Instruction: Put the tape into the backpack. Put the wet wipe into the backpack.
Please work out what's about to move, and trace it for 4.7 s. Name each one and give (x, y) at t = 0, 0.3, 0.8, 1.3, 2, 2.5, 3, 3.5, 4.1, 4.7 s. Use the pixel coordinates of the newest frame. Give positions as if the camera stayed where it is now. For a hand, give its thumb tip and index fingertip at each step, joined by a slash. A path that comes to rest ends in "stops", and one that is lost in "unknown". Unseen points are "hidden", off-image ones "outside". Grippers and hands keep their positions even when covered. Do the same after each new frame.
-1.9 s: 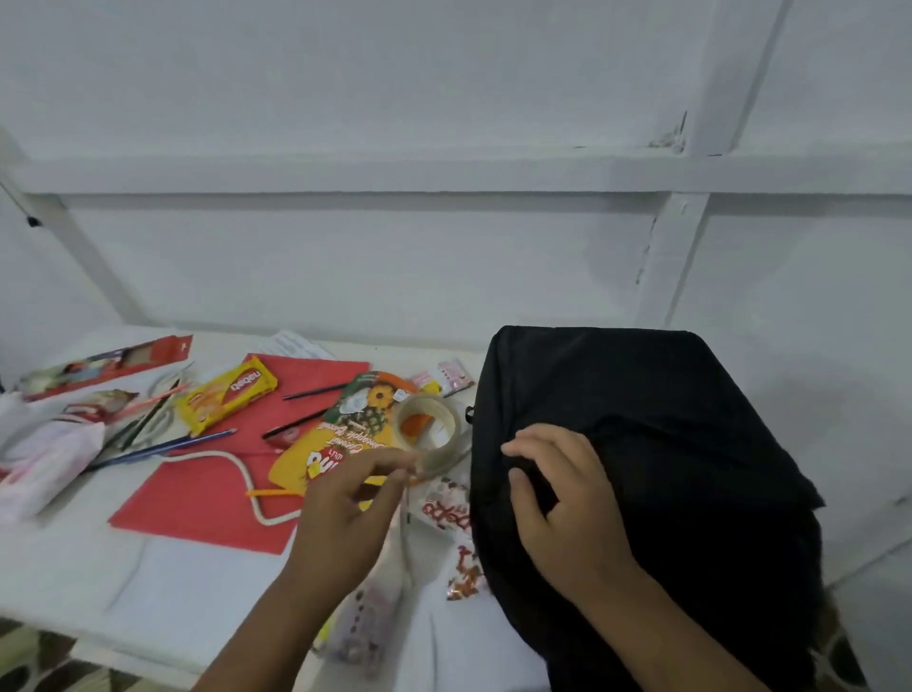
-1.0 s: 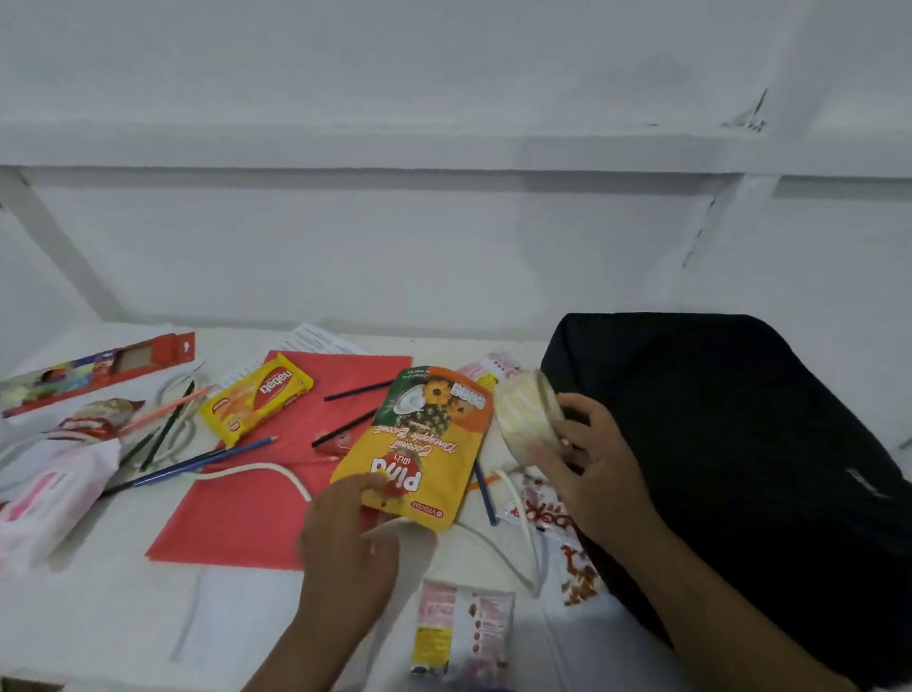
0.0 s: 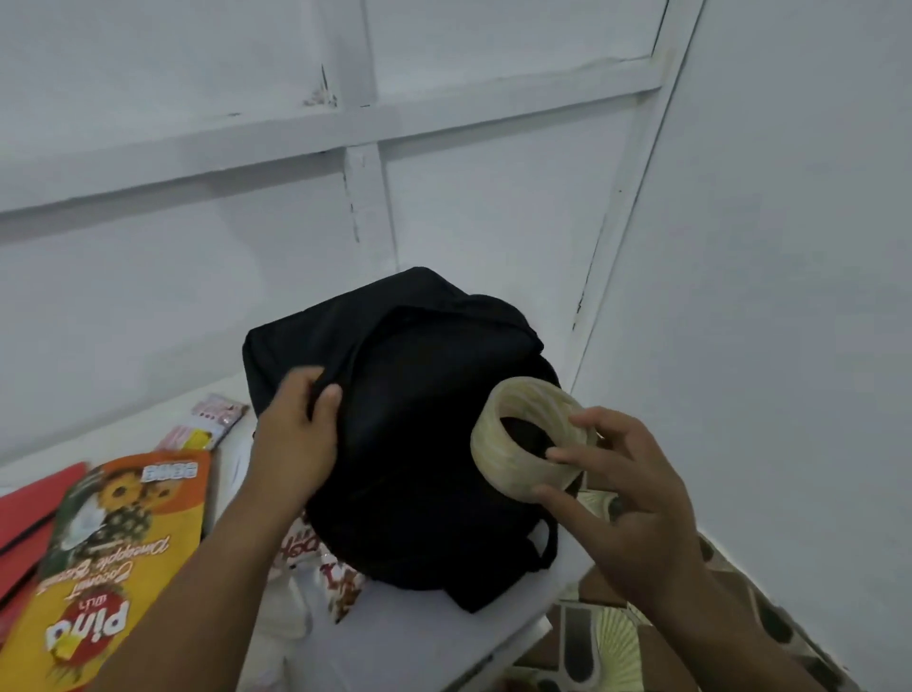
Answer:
roll of clear tape: (527, 438) (432, 462) (357, 418) (332, 397) hidden hidden hidden hidden hidden hidden
pink wet wipe pack: outside outside outside outside outside outside outside outside (108, 569) (575, 451)
black backpack: (406, 428) (424, 431) (451, 432) (443, 429) (421, 393) (421, 393) (421, 393) (421, 393) (421, 393) (400, 416)
left hand: (333, 385)/(335, 377) (332, 347)/(347, 326) (327, 363)/(311, 314) (320, 341)/(308, 299) (300, 476)/(280, 437) outside outside outside (139, 630)/(113, 539) (457, 535)/(448, 502)
right hand: (540, 486)/(547, 449) (444, 494)/(448, 461) (363, 446)/(389, 415) (348, 426)/(345, 390) (338, 419)/(309, 434) outside outside outside (142, 583)/(122, 549) (600, 458)/(607, 431)

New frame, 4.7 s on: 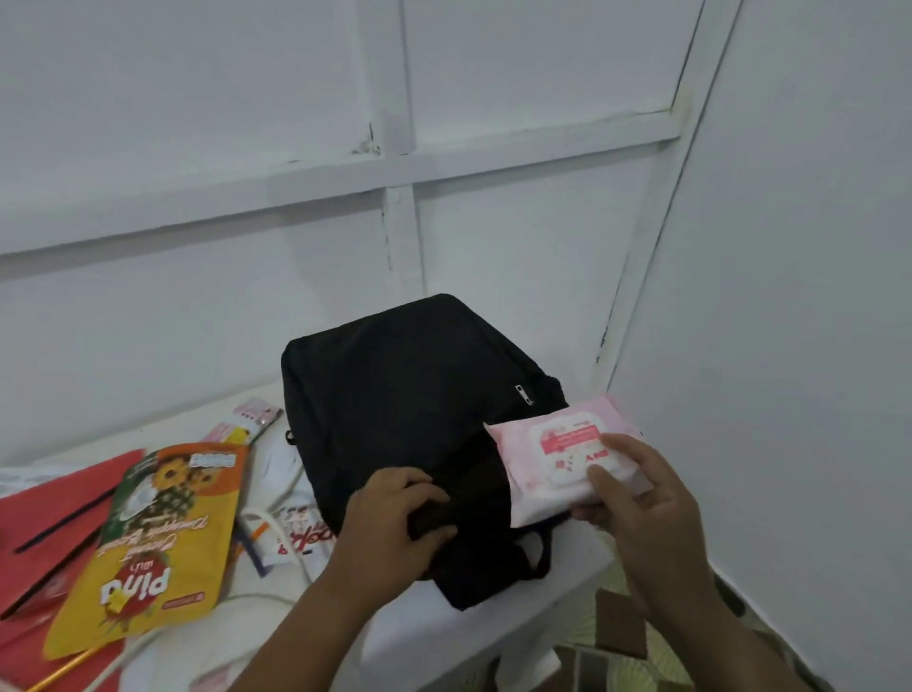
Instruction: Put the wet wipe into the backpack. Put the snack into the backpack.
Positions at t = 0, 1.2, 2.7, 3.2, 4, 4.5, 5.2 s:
pink wet wipe pack: (567, 458) (381, 440) (444, 377) hidden hidden hidden hidden
yellow pineapple biscuit pouch: (154, 542) (154, 542) (154, 542) (154, 542) (154, 542) (164, 537) (198, 520)
black backpack: (420, 435) (457, 441) (450, 433) (444, 431) (459, 437) stops
left hand: (457, 531)/(453, 503) (346, 365)/(350, 303) (353, 310)/(355, 260) (353, 326)/(352, 276) (192, 562)/(191, 537) (78, 594)/(70, 569) (113, 583)/(123, 570)
right hand: (592, 467)/(598, 442) (377, 501)/(375, 439) (433, 402)/(453, 368) (445, 399)/(454, 368) (311, 528)/(301, 492) (153, 621)/(178, 580) (151, 550)/(165, 504)

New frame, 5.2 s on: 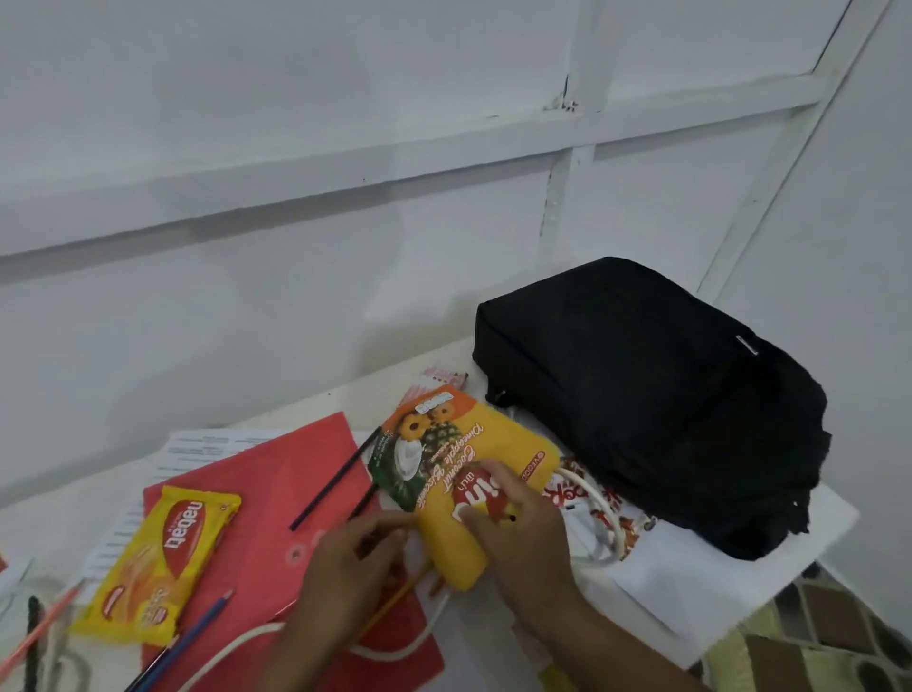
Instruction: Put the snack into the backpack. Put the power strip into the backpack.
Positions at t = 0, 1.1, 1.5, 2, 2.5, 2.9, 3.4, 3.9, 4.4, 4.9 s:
yellow pineapple biscuit pouch: (462, 478) outside outside outside (816, 333) (797, 324) (739, 317) hidden hidden hidden
black backpack: (653, 397) (612, 390) (606, 390) (641, 402) (656, 382) (661, 385) (668, 390) (638, 399) (491, 378) (491, 378)
left hand: (397, 538)/(418, 525) (799, 499)/(764, 453) (722, 483)/(657, 383) (673, 299)/(684, 265) (675, 256)/(693, 215) (680, 258)/(706, 217) (671, 276)/(686, 237) (676, 403)/(655, 363) (585, 503)/(581, 482) outside
right hand: (461, 505)/(474, 460) outside outside (849, 437)/(853, 392) (712, 369)/(739, 336) (690, 362)/(709, 328) (668, 357)/(662, 326) (734, 357)/(722, 335) (678, 405)/(661, 396) (320, 584)/(316, 558)

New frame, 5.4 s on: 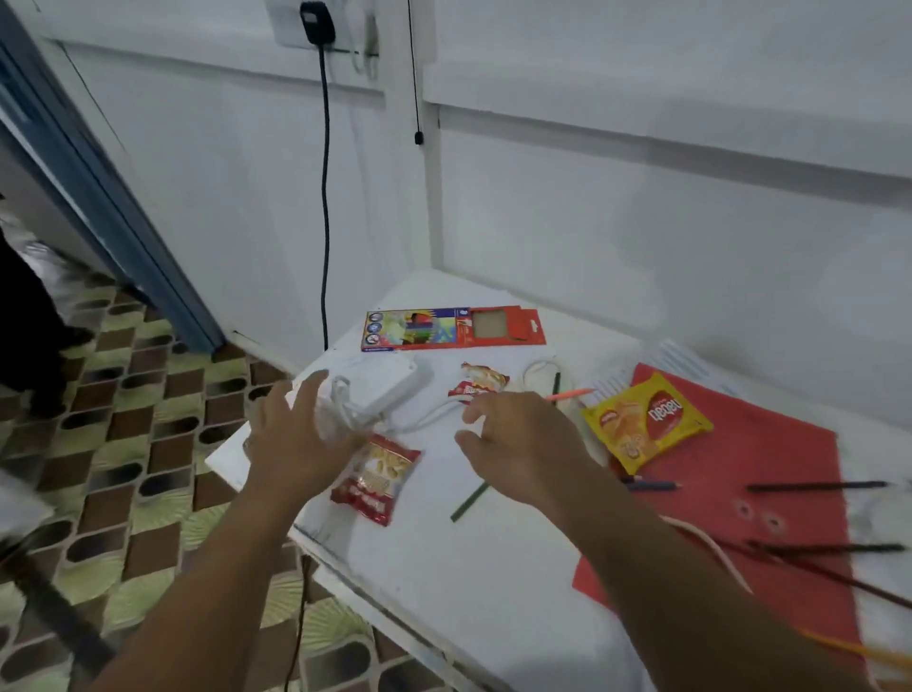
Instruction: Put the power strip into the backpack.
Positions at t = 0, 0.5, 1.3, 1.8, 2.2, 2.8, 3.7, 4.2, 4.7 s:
white power strip with cord: (363, 392) (369, 388) (645, 348) (640, 353) (633, 346) (586, 381) (585, 354) (596, 353) (579, 349)
left hand: (376, 431)/(323, 378) (355, 436)/(325, 386) (627, 418)/(596, 352) (608, 408)/(607, 319) (603, 362)/(605, 334) (552, 399)/(577, 350) (534, 360)/(558, 336) (574, 368)/(581, 314) (548, 341)/(544, 329)
right hand: (459, 426)/(463, 414) (430, 406)/(422, 407) (667, 374)/(664, 392) (612, 374)/(599, 370) (605, 374)/(598, 350) (671, 347)/(672, 329) (637, 325)/(592, 336) (594, 349)/(564, 389) (567, 398)/(578, 379)

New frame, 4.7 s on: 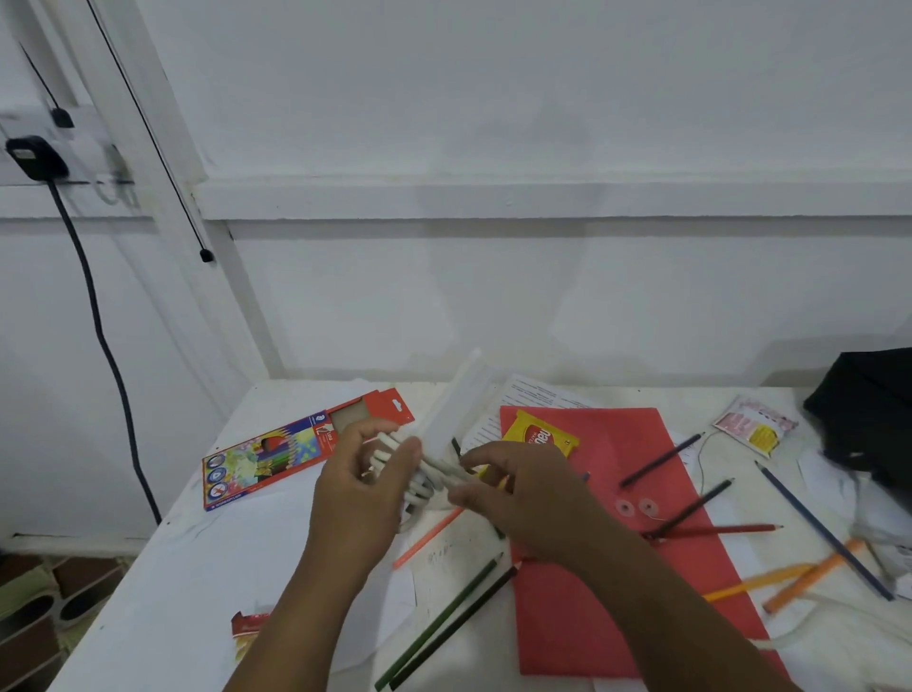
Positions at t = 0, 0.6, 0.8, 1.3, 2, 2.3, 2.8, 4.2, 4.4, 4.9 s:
white power strip with cord: (442, 432) (458, 462) (457, 476) (459, 500) (470, 412) (466, 429) (471, 436) (382, 385) (398, 403) (467, 489)
left hand: (410, 439)/(402, 427) (438, 483)/(432, 436) (425, 492)/(433, 457) (398, 512)/(433, 483) (423, 429)/(442, 414) (437, 437)/(445, 399) (462, 449)/(449, 444) (364, 402)/(391, 406) (389, 418)/(388, 399) (444, 504)/(459, 473)
right hand: (447, 488)/(452, 461) (509, 426)/(505, 420) (504, 438)/(497, 418) (514, 448)/(507, 430) (476, 414)/(445, 422) (453, 456)/(448, 486) (440, 496)/(471, 496) (519, 411)/(516, 448) (478, 453)/(499, 465) (489, 430)/(493, 419)

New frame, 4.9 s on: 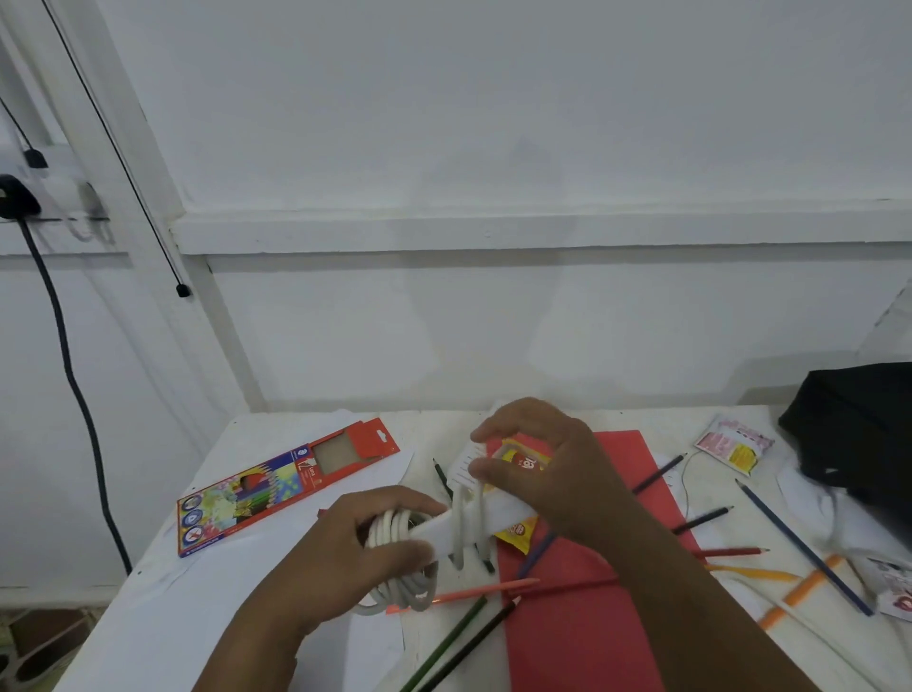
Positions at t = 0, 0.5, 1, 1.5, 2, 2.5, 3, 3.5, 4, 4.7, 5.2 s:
white power strip with cord: (453, 528) (458, 473) (469, 456) (448, 481) (393, 457) (460, 517) (474, 498) (463, 471) (406, 450) (481, 489) (481, 478)
left hand: (430, 545)/(444, 510) (438, 476)/(437, 458) (455, 500)/(423, 468) (445, 478)/(446, 432) (387, 451)/(393, 448) (471, 541)/(463, 497) (450, 515)/(462, 477) (446, 474)/(456, 441) (403, 439)/(407, 441) (472, 500)/(481, 468) (477, 474)/(486, 443)
right hand: (473, 466)/(477, 454) (460, 486)/(456, 452) (469, 470)/(522, 377) (444, 489)/(490, 386) (512, 525)/(503, 532) (510, 456)/(505, 442) (557, 414)/(504, 437) (479, 473)/(465, 474) (532, 511)/(539, 526) (552, 417)/(502, 430) (493, 478)/(480, 476)

